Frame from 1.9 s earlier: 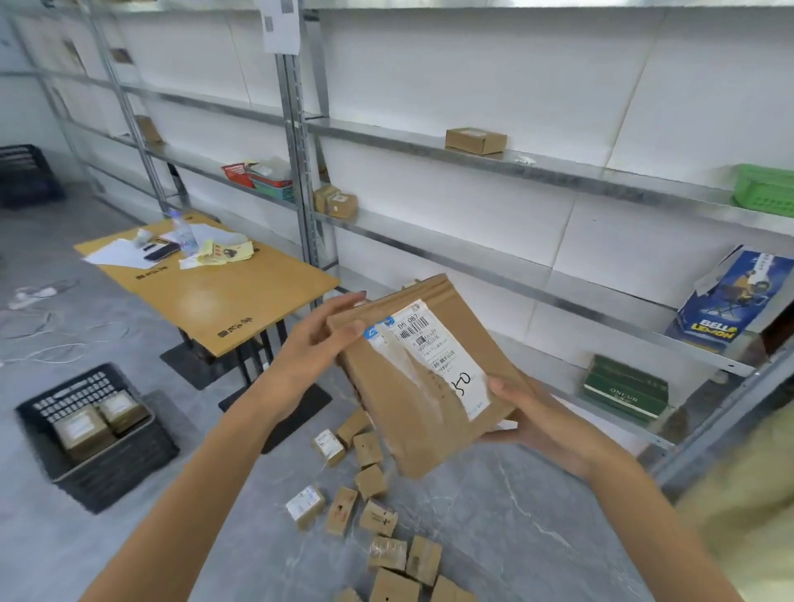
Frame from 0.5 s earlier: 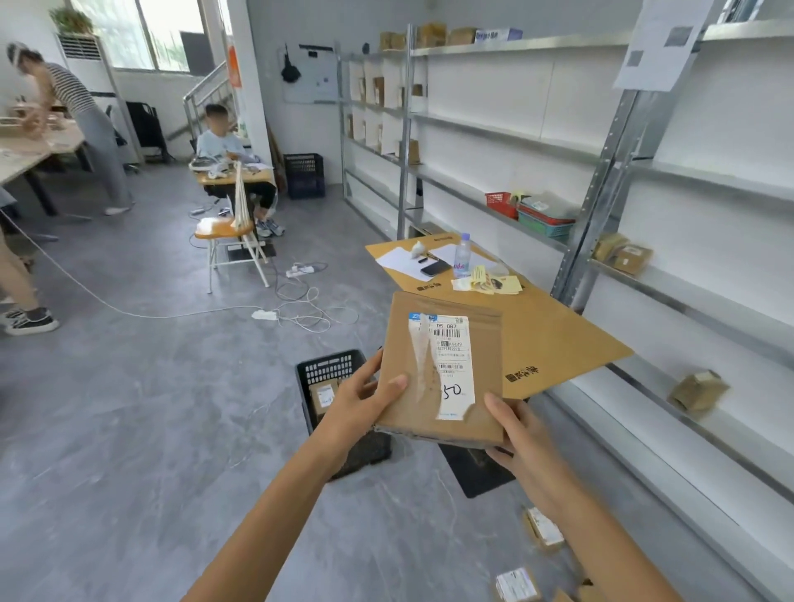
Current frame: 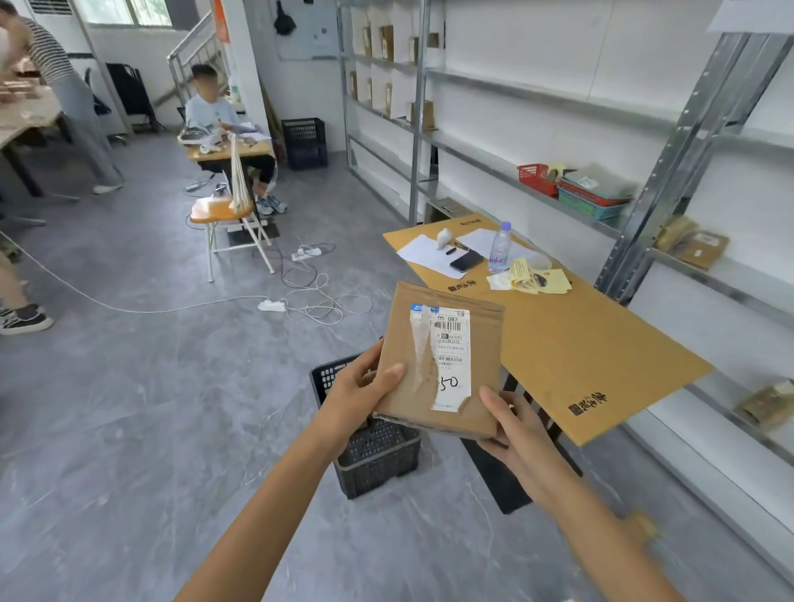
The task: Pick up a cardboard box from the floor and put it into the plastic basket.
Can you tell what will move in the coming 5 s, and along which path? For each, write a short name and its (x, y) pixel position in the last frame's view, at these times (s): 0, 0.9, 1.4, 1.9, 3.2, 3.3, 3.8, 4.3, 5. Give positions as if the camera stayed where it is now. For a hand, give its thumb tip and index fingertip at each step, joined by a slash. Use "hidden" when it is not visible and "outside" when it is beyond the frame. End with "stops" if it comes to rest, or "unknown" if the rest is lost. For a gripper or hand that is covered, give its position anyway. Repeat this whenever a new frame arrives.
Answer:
cardboard box marked 50: (439, 360) (338, 295) (353, 276) (365, 328) (385, 433) (384, 428) (375, 385) (375, 385) hidden
left hand: (405, 362)/(397, 337) (324, 263)/(324, 255) (338, 262)/(335, 262) (337, 301)/(340, 302) (358, 416)/(372, 407) (360, 411)/(372, 402) (370, 315)/(378, 313) (406, 190)/(421, 183) (519, 316)/(548, 313)
right hand: (481, 394)/(478, 388) (358, 295)/(366, 301) (374, 266)/(395, 278) (368, 325)/(383, 335) (391, 433)/(396, 447) (389, 429)/(399, 446) (391, 326)/(392, 328) (410, 202)/(410, 203) (566, 450)/(552, 426)

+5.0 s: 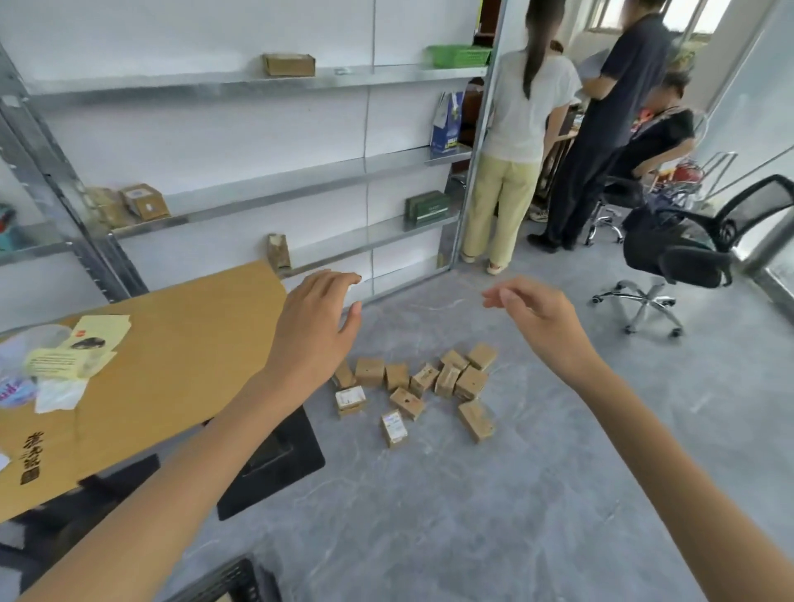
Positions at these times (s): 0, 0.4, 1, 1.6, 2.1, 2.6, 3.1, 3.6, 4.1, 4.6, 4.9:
cardboard box marked 1786: (471, 382) (471, 382) (471, 382) (471, 382) (471, 382) (471, 381) (489, 281) (485, 160) (456, 146) (445, 160) (447, 171)
left hand: (355, 302)/(356, 279) (414, 273)/(414, 258) (458, 216)/(460, 210) (498, 252)/(499, 253) (472, 352)/(472, 353) (465, 381)/(458, 374) (486, 274)/(477, 272) (472, 148)/(470, 145) (451, 145)/(438, 129) (448, 159)/(435, 148) (449, 170)/(433, 162)
right hand: (503, 292)/(486, 296) (524, 280)/(507, 280) (526, 237)/(515, 238) (541, 269)/(532, 268) (496, 362)/(492, 363) (479, 387)/(479, 387) (505, 284)/(504, 282) (501, 169)/(501, 171) (457, 137)/(466, 130) (466, 160)/(454, 161) (465, 166)/(457, 159)

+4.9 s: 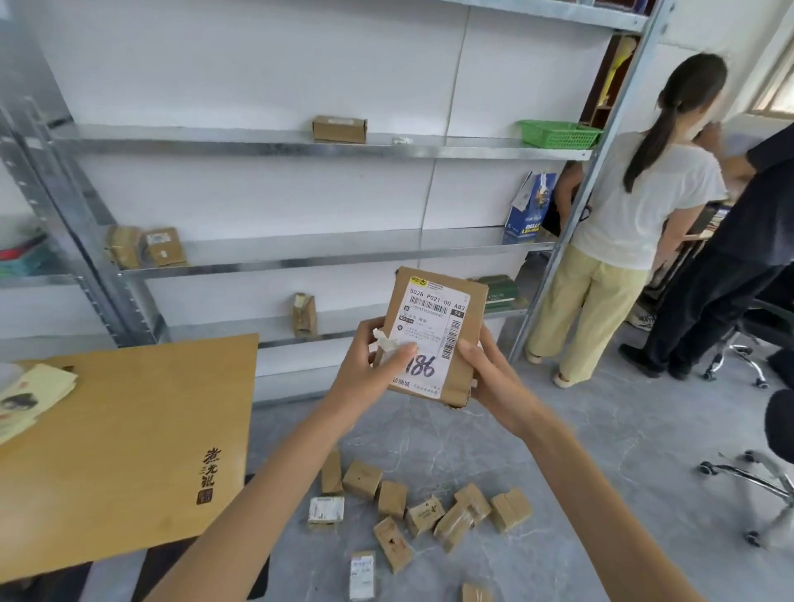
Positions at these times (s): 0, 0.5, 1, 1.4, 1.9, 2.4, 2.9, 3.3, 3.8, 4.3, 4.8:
cardboard box marked 1786: (432, 335) (270, 442) outside hidden outside outside outside outside outside outside hidden
left hand: (419, 348)/(401, 324) (210, 466)/(218, 437) outside unknown
right hand: (454, 343)/(460, 313) (302, 441)/(319, 389) outside unknown

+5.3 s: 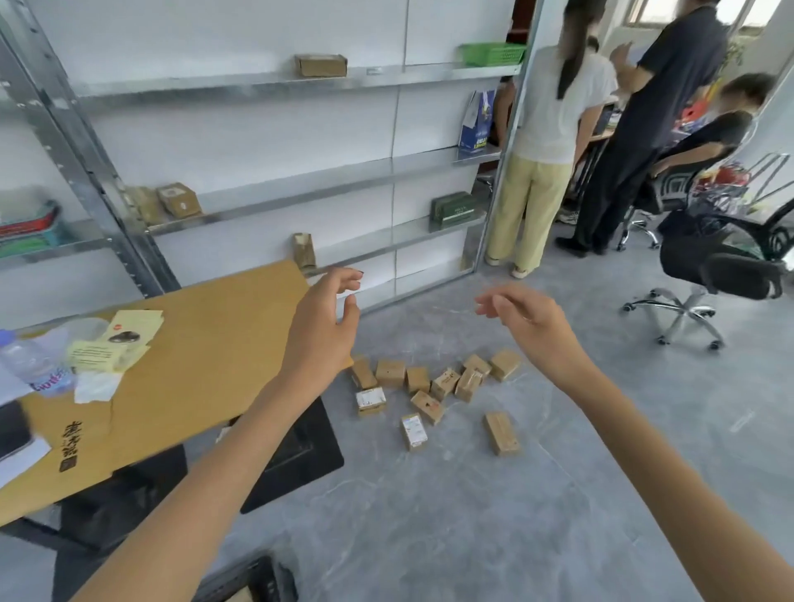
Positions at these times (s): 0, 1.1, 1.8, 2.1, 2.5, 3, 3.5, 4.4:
long narrow cardboard box: (362, 372) (362, 372) (362, 372) (362, 372) (359, 369) (359, 302) (379, 189) (417, 164)
left hand: (350, 295)/(363, 273) (389, 216)/(393, 208) (373, 278)/(373, 278) (362, 349)/(366, 345) (373, 369)/(357, 376) (375, 304)/(359, 306) (390, 185)/(378, 188) (421, 153)/(398, 158)
right hand: (496, 298)/(478, 302) (465, 226)/(454, 227) (401, 290)/(396, 294) (382, 354)/(378, 358) (372, 377)/(372, 379) (376, 311)/(373, 311) (392, 197)/(392, 194) (446, 166)/(424, 176)

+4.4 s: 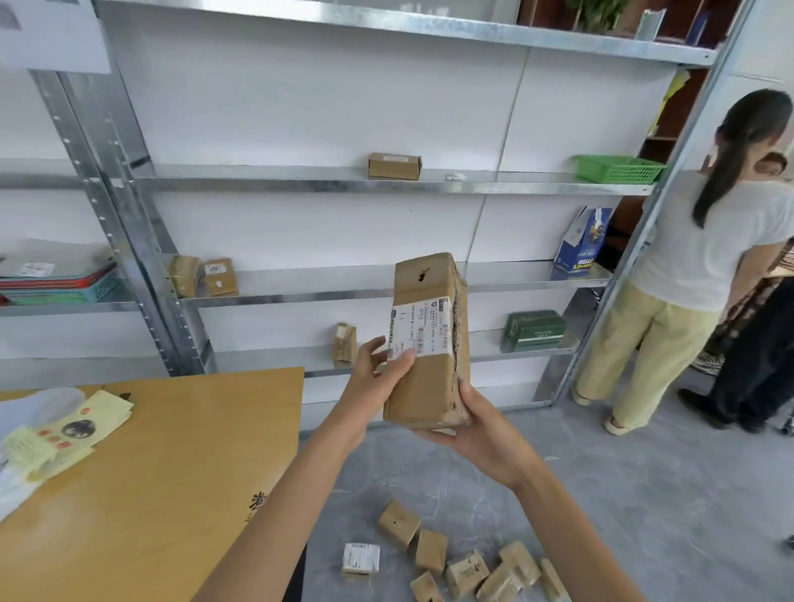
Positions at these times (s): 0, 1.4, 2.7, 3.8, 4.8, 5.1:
long narrow cardboard box: (428, 341) hidden outside outside outside outside

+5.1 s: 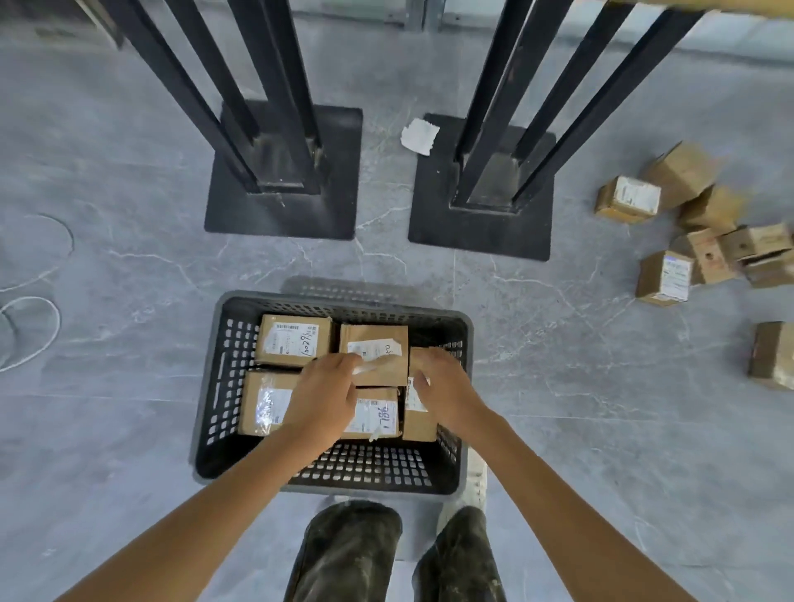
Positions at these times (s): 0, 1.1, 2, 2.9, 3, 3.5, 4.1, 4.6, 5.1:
cardboard box with small black heart: (680, 174) (680, 174) (680, 174) (680, 174) (680, 174) (680, 174) (681, 176) outside hidden

